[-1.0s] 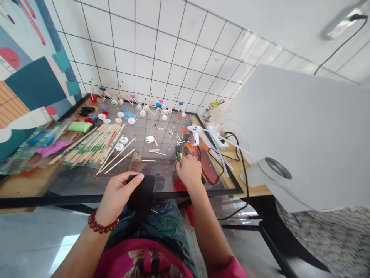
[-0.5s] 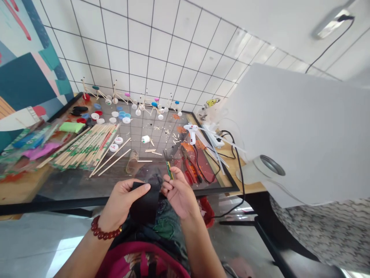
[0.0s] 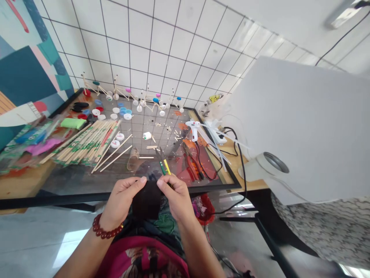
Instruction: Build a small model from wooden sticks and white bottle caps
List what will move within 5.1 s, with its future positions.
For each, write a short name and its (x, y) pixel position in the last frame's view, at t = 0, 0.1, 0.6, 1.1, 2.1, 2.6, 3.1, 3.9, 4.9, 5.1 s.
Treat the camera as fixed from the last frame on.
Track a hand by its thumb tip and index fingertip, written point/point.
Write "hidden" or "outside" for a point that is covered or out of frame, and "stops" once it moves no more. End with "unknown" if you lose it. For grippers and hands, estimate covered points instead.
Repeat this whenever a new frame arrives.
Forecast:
black flexible sheet: (147, 199) (147, 199) (148, 205) (153, 201) (153, 213) (156, 211) (157, 200) (148, 191) (151, 200) (151, 207)
yellow and green handled snips: (163, 164) (163, 164) (161, 164) (170, 163) (173, 169) (176, 167) (176, 166) (185, 187) (180, 190) (179, 191)
left hand: (151, 179)/(149, 189) (149, 178)/(148, 189) (150, 180)/(152, 189) (151, 182)/(157, 182) (154, 188)/(155, 189) (158, 185)/(160, 188) (165, 186)/(161, 186) (153, 176)/(148, 178) (159, 187)/(154, 186) (160, 190)/(155, 186)
right hand: (157, 181)/(157, 187) (157, 180)/(157, 187) (160, 181)/(161, 188) (163, 183)/(163, 190) (165, 189)/(167, 198) (168, 186)/(170, 195) (168, 184)/(167, 187) (187, 195)/(183, 181) (183, 198)/(178, 185) (184, 199)/(178, 186)

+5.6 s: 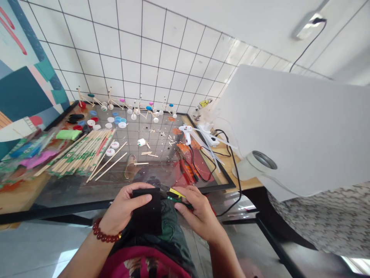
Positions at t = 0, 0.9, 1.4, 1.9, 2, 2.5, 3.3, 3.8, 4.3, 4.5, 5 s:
black flexible sheet: (147, 213) (147, 217) (146, 224) (147, 223) (148, 223) (152, 225) (157, 211) (177, 191) (143, 190) (150, 176) (138, 187)
yellow and green handled snips: (172, 195) (173, 195) (175, 197) (176, 209) (177, 206) (179, 204) (173, 211) (196, 176) (177, 184) (180, 179) (171, 184)
left hand: (154, 196)/(152, 189) (158, 195)/(156, 193) (158, 197)/(156, 195) (160, 200)/(160, 200) (161, 201)/(162, 201) (160, 204)/(161, 205) (165, 216)/(171, 197) (164, 212)/(166, 215) (118, 172)/(125, 171) (107, 180)/(133, 170) (160, 196)/(160, 188)
right hand: (177, 203)/(171, 191) (180, 203)/(173, 193) (184, 206)/(178, 196) (182, 208)/(182, 211) (182, 209)/(179, 211) (173, 205)/(170, 201) (172, 214)/(169, 219) (185, 173)/(186, 179) (165, 185)/(168, 190) (170, 179)/(171, 184) (159, 185)/(162, 191)

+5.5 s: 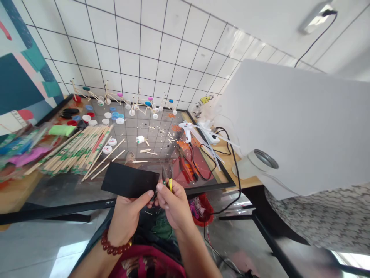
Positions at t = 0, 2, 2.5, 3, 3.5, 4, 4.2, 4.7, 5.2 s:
black flexible sheet: (131, 181) (117, 174) (117, 166) (115, 167) (113, 168) (116, 168) (116, 168) (119, 171) (123, 171)
yellow and green handled snips: (168, 181) (177, 193) (163, 197) (151, 200) (147, 197) (148, 198) stops
left hand: (157, 190)/(153, 188) (144, 177)/(131, 181) (141, 168)/(131, 171) unknown
right hand: (156, 182)/(159, 189) (171, 203)/(165, 202) unknown

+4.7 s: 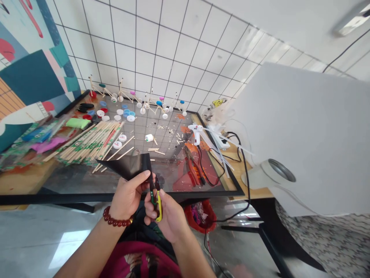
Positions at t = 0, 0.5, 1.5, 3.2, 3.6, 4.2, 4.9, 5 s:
black flexible sheet: (129, 166) (133, 167) hidden hidden (141, 167) (145, 164) (141, 166) (142, 166)
yellow and green handled snips: (156, 197) (156, 198) (161, 195) (163, 195) stops
right hand: (160, 188)/(146, 200) (159, 190)/(148, 201) (165, 191)/(156, 203) (169, 191)/(155, 200) stops

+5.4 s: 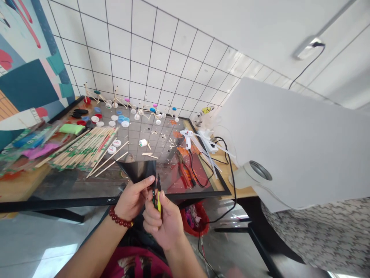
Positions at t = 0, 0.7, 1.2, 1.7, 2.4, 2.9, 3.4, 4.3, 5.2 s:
right hand: (161, 192)/(150, 200) (161, 187)/(150, 196) (160, 185)/(151, 194) (160, 185)/(150, 194) (160, 185)/(149, 193) (161, 186)/(151, 193) (159, 187)/(148, 194) (161, 185)/(146, 195) (161, 184)/(147, 192)

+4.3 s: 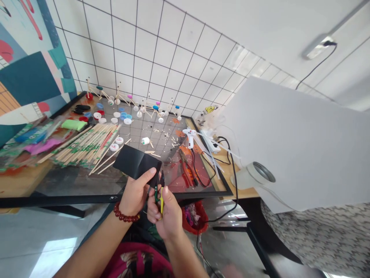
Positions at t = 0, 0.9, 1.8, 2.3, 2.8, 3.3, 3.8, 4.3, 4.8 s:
black flexible sheet: (138, 164) (141, 164) (142, 166) (143, 166) (149, 161) (145, 165) (132, 162) (142, 163) (139, 168)
yellow and green handled snips: (160, 193) (160, 190) (162, 192) (164, 193) (161, 191) (166, 194) (181, 170) (179, 171) (173, 160)
left hand: (160, 169)/(154, 169) (161, 172)/(156, 181) (163, 176)/(154, 190) (162, 177)/(153, 186) (163, 174)/(157, 179) (155, 165)/(152, 167) (153, 174)/(152, 168) (153, 172)/(150, 170) (153, 178)/(149, 167)
right hand: (165, 185)/(149, 194) (165, 184)/(150, 191) (168, 185)/(152, 193) (168, 187)/(155, 195) (167, 185)/(154, 192) (168, 189)/(160, 197) (161, 173)/(172, 174) (162, 174)/(172, 174) (152, 170)/(165, 165)

